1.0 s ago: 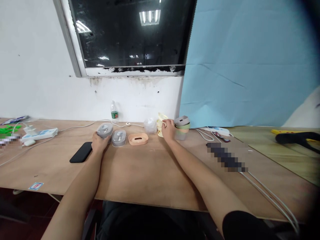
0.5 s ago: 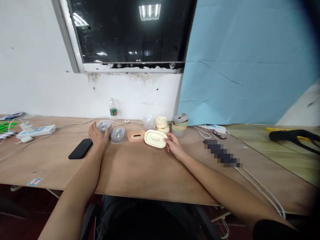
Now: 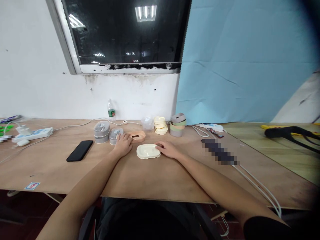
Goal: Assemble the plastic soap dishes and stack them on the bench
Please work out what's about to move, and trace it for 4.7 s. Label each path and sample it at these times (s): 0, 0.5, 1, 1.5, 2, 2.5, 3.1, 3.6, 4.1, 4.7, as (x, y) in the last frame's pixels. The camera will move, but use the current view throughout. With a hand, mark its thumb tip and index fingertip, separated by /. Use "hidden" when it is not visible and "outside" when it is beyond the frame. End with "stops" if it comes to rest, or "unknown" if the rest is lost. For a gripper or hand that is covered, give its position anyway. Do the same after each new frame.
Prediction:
cream soap dish tray: (149, 151) (148, 161) (148, 161) (148, 161) (148, 161) (148, 161) (148, 161) (148, 161) hidden hidden
peach soap dish body: (136, 135) (142, 135) (150, 140) (148, 148) (148, 152) (149, 155) (148, 150) (149, 151) (147, 151) (145, 148)
left hand: (131, 144)/(133, 140) (135, 141)/(137, 141) (141, 145)/(143, 138) (140, 142)/(141, 142) (140, 146)/(143, 148) (145, 159)/(145, 144) (143, 150)/(144, 143) (145, 159)/(146, 143) (143, 164)/(145, 145) (142, 158)/(142, 140)
right hand: (156, 147)/(154, 146) (158, 142)/(157, 133) (158, 142)/(158, 135) (155, 141)/(154, 138) (155, 144)/(153, 146) (156, 145)/(153, 145) (158, 143)/(155, 142) (157, 143)/(155, 141) (155, 144)/(153, 146) (147, 122)/(146, 118)

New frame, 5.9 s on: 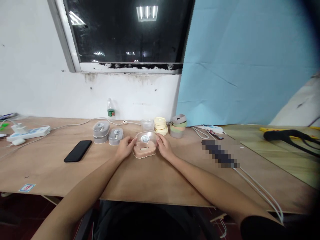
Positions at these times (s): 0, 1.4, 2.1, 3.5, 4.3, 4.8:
peach soap dish body: (145, 150) (140, 142) (117, 129) (144, 146) stops
clear plastic lid: (146, 140) (140, 139) (116, 126) (144, 142) stops
left hand: (136, 138)/(134, 142) (137, 149)/(138, 134) (121, 135)/(111, 127) (142, 150)/(140, 138) (140, 152)/(140, 140) (139, 153)/(140, 140)
right hand: (157, 137)/(154, 134) (153, 140)/(153, 144) (151, 145)/(152, 145) (153, 142)/(152, 139) stops

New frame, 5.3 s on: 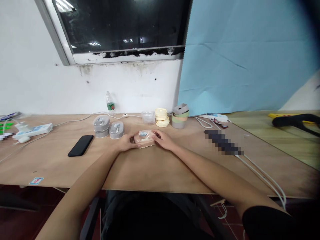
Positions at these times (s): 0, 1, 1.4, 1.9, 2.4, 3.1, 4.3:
peach soap dish body: (145, 140) (119, 124) (118, 123) (116, 125) stops
clear plastic lid: (144, 136) (118, 121) stops
cream soap dish tray: (161, 111) (161, 111) (161, 111) (161, 111) (159, 112) (151, 119) (148, 140)
left hand: (140, 147)/(139, 132) (121, 129)/(113, 123) (124, 129)/(115, 119) (143, 145)/(142, 138) (143, 145)/(142, 138) (142, 143)/(140, 130) (143, 146)/(143, 140)
right hand: (152, 136)/(151, 131) (152, 138)/(152, 129) (153, 137)/(153, 129) (155, 134)/(153, 128) (162, 115)/(161, 113) (157, 131)/(158, 131) (169, 122)/(169, 119)

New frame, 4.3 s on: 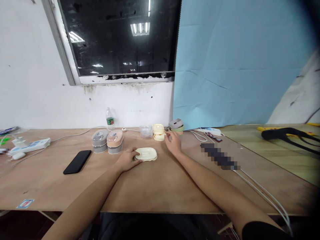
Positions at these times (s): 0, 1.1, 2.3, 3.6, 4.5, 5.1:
grey soap dish body: (175, 123) hidden (146, 152) (146, 154) stops
clear plastic lid: (146, 131) (146, 131) (146, 131) (145, 130) (146, 149) (145, 149)
left hand: (141, 161)/(140, 154) (139, 153)/(135, 139) (139, 150)/(138, 153) (137, 151)/(136, 149) (137, 148)/(137, 145) (136, 148)/(137, 144)

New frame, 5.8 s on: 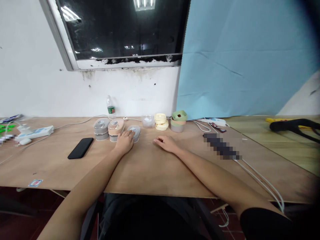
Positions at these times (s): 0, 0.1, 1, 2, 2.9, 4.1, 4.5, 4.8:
cream soap dish tray: (160, 117) (160, 117) (160, 117) (160, 117) (158, 120) (152, 145) (153, 145) (154, 151)
green soap dish body: (179, 115) (179, 115) (179, 116) (178, 115) (177, 115) (181, 113) (171, 114) (157, 132)
left hand: (133, 139)/(135, 133) (132, 139)/(134, 132) (132, 139)/(133, 132) (135, 141)/(133, 132) (138, 141)/(134, 128) (147, 150)/(147, 141) (153, 153)/(151, 143) (152, 139)/(144, 123)
right hand: (155, 140)/(158, 144) (157, 137)/(158, 139) (179, 123)/(183, 117) (173, 124)/(174, 119) (160, 130)/(162, 131) (179, 123)/(181, 120) (170, 126)/(176, 123) (163, 142)/(168, 137)

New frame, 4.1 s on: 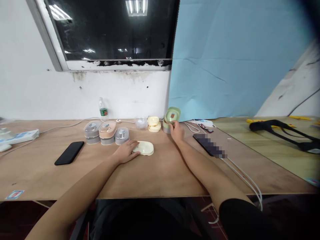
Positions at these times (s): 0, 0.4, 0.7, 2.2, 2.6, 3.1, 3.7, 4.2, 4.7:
cream soap dish tray: (143, 147) (145, 147) (143, 154) stops
green soap dish body: (172, 115) (162, 116) (149, 134) (147, 146) (147, 147) (147, 148) (146, 150) stops
cream soap dish tray: (154, 121) (154, 121) (154, 121) (153, 119) (153, 119) (155, 121) (145, 134) (146, 143) (147, 141)
left hand: (140, 152)/(140, 143) (146, 155)/(144, 145) (144, 141)/(136, 125) (138, 142)/(137, 145) (138, 142)/(137, 146) (138, 143)/(137, 147) (137, 139)/(132, 127) (135, 139)/(132, 148) (136, 138)/(134, 146)
right hand: (171, 124)/(172, 121) (162, 128)/(167, 125) (156, 143)/(160, 138) (154, 129)/(151, 124) (151, 128)/(151, 123) (155, 128)/(152, 125) (156, 141)/(157, 137) (154, 138)/(160, 144) (155, 136)/(159, 142)

